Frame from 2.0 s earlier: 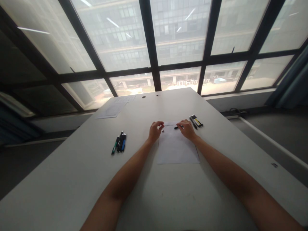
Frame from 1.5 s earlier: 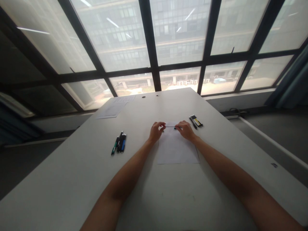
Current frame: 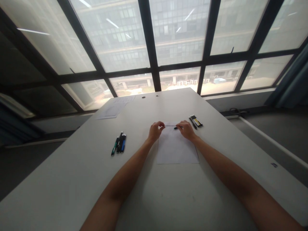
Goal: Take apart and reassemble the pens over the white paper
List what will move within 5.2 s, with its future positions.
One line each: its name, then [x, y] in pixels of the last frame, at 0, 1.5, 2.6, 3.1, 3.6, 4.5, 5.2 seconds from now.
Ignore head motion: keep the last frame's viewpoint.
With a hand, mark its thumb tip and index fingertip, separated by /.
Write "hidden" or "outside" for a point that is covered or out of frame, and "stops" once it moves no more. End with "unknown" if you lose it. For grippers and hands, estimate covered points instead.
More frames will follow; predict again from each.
green and black pen: [176, 128] [176, 128] [181, 122] [181, 122] [178, 125] [174, 129] [174, 129]
right hand: [177, 126]/[176, 127] [179, 123]/[177, 117] [183, 122]/[182, 123] [183, 123]/[181, 123] [179, 125]/[178, 126] [175, 128]/[173, 129] [175, 131]/[174, 130]

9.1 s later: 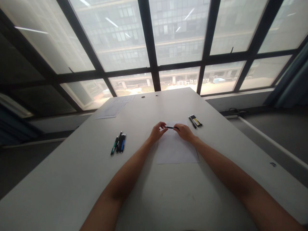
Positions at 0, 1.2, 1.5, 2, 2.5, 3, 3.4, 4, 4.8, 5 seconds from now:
green and black pen: [172, 128] [172, 128] [172, 128] [173, 128] [173, 123] [183, 126] [184, 127] [186, 122] [187, 123] [183, 123]
left hand: [167, 128]/[166, 126] [165, 125]/[164, 130] [166, 127]/[165, 129] [167, 128]/[167, 127] [167, 127]/[166, 128] [162, 123]/[165, 126] [162, 123]/[165, 127] [163, 124]/[166, 127] [171, 134]/[171, 130] [171, 136]/[171, 131]
right hand: [174, 129]/[174, 129] [174, 129]/[173, 130] [174, 129]/[173, 130] [173, 128]/[174, 128] [180, 119]/[178, 120] [191, 113]/[187, 119] [189, 116]/[189, 121] [192, 114]/[186, 117] [180, 121]/[180, 121] [177, 123]/[179, 126]

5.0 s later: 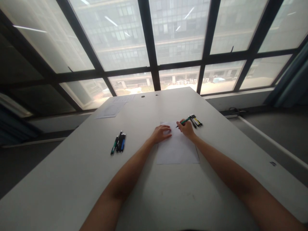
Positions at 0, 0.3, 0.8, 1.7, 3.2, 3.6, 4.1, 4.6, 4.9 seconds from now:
green and black pen: [183, 123] [182, 124] [185, 122] [177, 125] [188, 120] [191, 120] [191, 119] [192, 121] [193, 123]
left hand: [171, 135]/[171, 131] [171, 136]/[172, 132] [171, 135]/[172, 132] [176, 137]/[178, 134] [171, 131]/[173, 130] [171, 131]/[173, 130] [171, 131]/[173, 130] [171, 130]/[173, 130] [170, 128]/[172, 129]
right hand: [177, 122]/[179, 125] [176, 126]/[178, 128] [179, 121]/[181, 124] [178, 126]/[173, 121] [191, 122]/[191, 122] [193, 121]/[198, 119] [193, 121]/[198, 119] [188, 120]/[188, 118] [181, 124]/[178, 123]

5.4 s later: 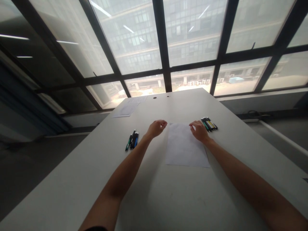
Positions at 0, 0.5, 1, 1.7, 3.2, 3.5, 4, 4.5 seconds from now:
green and black pen: [129, 142] [129, 142] [128, 143] [161, 125] [184, 123] stops
left hand: [165, 124]/[166, 125] [133, 133]/[131, 133] [130, 137]/[130, 135] [157, 117]/[155, 116] [174, 123]/[173, 123] stops
right hand: [192, 126]/[189, 126] [192, 127]/[190, 127] [192, 127]/[190, 127] [189, 125]/[187, 125] [193, 122]/[193, 122] stops

